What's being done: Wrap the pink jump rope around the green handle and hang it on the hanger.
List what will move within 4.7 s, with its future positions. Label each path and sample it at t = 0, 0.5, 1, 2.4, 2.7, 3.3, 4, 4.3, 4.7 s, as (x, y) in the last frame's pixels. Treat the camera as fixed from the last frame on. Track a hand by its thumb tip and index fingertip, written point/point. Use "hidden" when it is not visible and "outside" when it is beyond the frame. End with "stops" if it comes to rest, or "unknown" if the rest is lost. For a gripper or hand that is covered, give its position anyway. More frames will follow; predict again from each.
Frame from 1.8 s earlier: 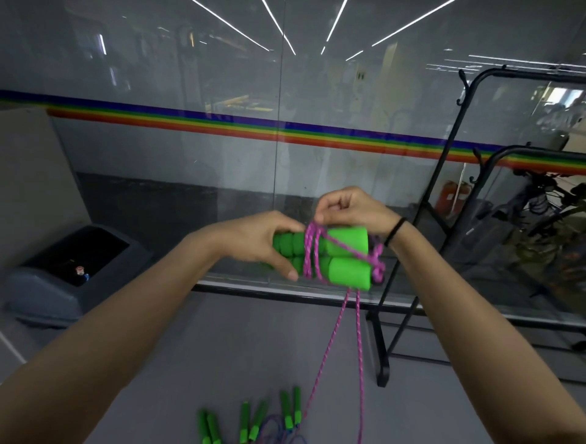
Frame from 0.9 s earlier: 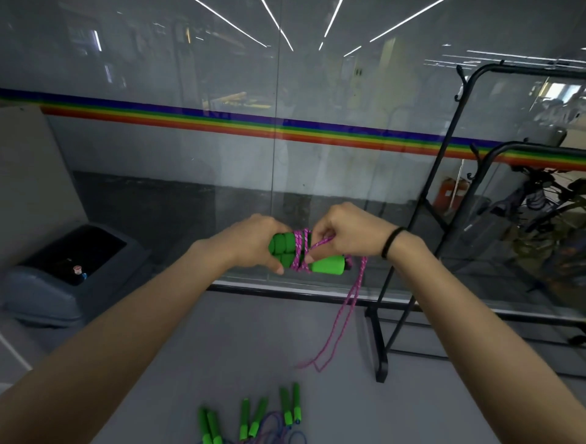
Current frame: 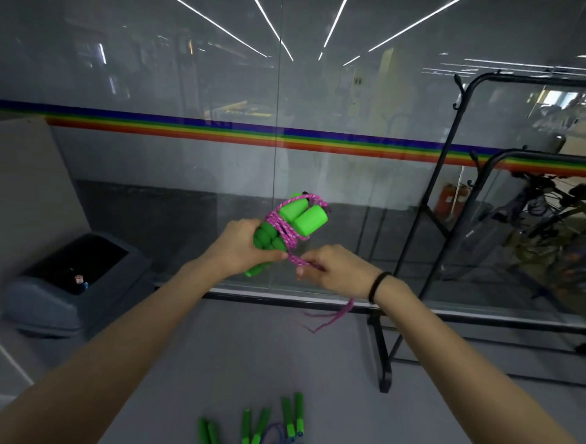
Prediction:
pink jump rope with green handles: (286, 229) (314, 275) (284, 223) (296, 299) (309, 255) (288, 222) (298, 214) (298, 219) (298, 220)
left hand: (286, 258)/(272, 246) (298, 302)/(302, 277) (289, 252)/(267, 248) (275, 309)/(282, 286) (296, 303)/(302, 277) (298, 250)/(286, 250) (308, 246)/(282, 233) (304, 248)/(281, 233) (299, 251)/(279, 233)
right hand: (295, 268)/(302, 278) (301, 247)/(306, 248) (297, 258)/(302, 275) (296, 275)/(298, 272) (317, 246)/(316, 243) (321, 235)/(315, 236) (307, 218)/(307, 215) (303, 221)/(303, 218) (299, 227)/(306, 216)

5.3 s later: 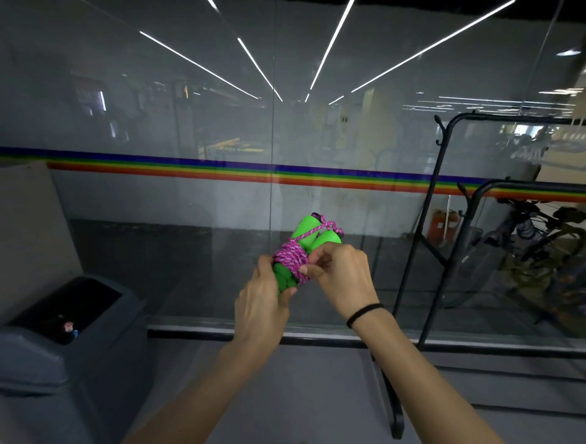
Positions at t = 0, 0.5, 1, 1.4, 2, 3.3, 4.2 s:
pink jump rope with green handles: (296, 255) (290, 262) (293, 259) (293, 270) (284, 279) (310, 359) (381, 305)
left hand: (293, 280)/(275, 261) (288, 289)/(270, 270) (289, 285)/(272, 265) (288, 296)/(271, 271) (301, 308)/(292, 308) (314, 388)/(319, 363) (388, 268)/(394, 265)
right hand: (300, 265)/(306, 262) (299, 275)/(302, 275) (300, 256)/(303, 246) (298, 280)/(303, 274) (314, 265)/(317, 265) (321, 290)/(325, 292) (394, 254)/(399, 253)

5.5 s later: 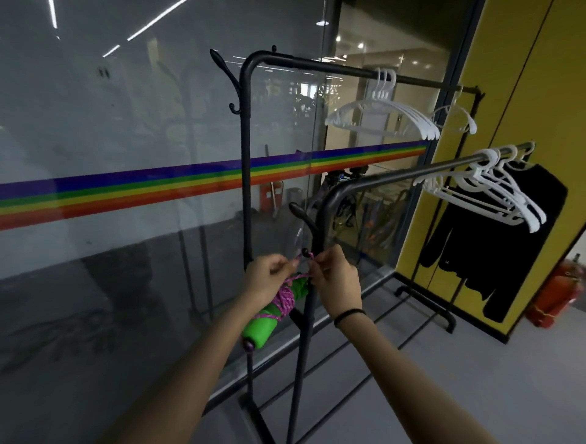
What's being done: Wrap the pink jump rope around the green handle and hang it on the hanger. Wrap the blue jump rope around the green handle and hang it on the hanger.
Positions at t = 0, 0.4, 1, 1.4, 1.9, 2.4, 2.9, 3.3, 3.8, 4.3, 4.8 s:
pink jump rope with green handles: (279, 304) (316, 320) (292, 316) stops
left hand: (297, 262)/(295, 274) (301, 294)/(303, 289) outside unknown
right hand: (311, 262)/(318, 262) (316, 263)/(320, 260) outside outside outside outside outside outside outside unknown

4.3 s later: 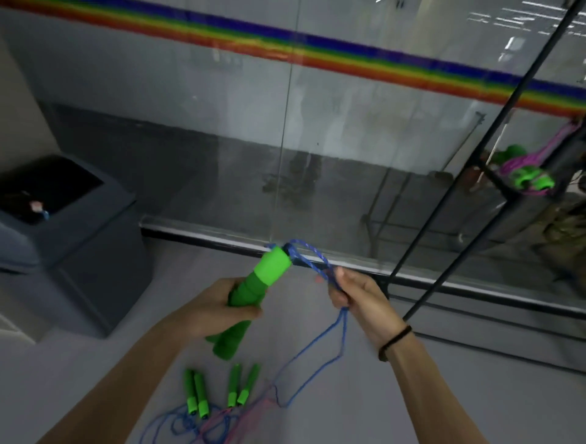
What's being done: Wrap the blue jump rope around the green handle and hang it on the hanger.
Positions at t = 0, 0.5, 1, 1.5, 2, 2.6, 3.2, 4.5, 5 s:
blue jump rope with green handles: (255, 291) (286, 207) (303, 170) (252, 143) (257, 139) (275, 172) (252, 93) (271, 186) (260, 93)
left hand: (261, 312)/(267, 296) (294, 235)/(286, 237) (282, 200)/(287, 179) (239, 177)/(232, 166) (244, 170)/(239, 148) (256, 189)/(273, 168) (260, 130)/(237, 122) (248, 217)/(268, 177) (261, 107)/(255, 105)
right hand: (329, 269)/(315, 279) (302, 278)/(299, 265) (318, 162)/(318, 147) (247, 161)/(258, 165) (279, 155)/(272, 151) (259, 144)/(274, 144) (266, 143)/(269, 162) (238, 154)/(254, 155) (283, 141)/(281, 162)

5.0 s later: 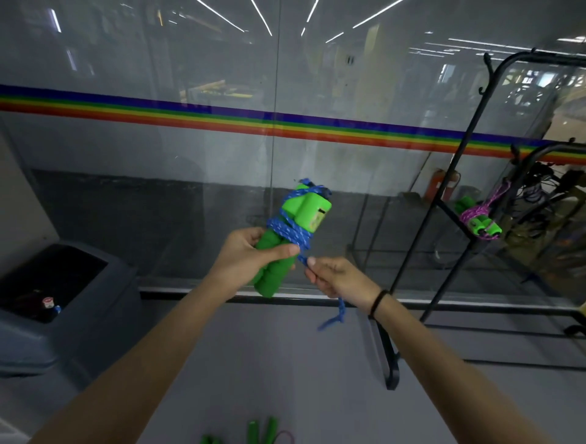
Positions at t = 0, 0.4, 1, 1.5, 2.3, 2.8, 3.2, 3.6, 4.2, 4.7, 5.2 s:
blue jump rope with green handles: (291, 233) (294, 274) (297, 238) (295, 279) (312, 255) (302, 238) (300, 226) (291, 223) (298, 224) (298, 231) (292, 229)
left hand: (301, 257)/(291, 246) (285, 295)/(276, 261) (299, 271)/(293, 247) (286, 304)/(275, 276) (322, 290)/(319, 288) (313, 264)/(313, 271) (321, 253)/(313, 252) (305, 247)/(301, 241) (320, 250)/(307, 231) (315, 259)/(303, 236) (306, 259)/(295, 233)
right hand: (308, 259)/(312, 280) (308, 298)/(311, 300) (312, 268)/(323, 286) (314, 288)/(322, 298) (324, 250)/(325, 266) (336, 238)/(338, 236) (366, 219)/(358, 227) (364, 214)/(360, 221) (314, 237)/(307, 224) (308, 242)/(311, 240) (300, 240)/(304, 232)

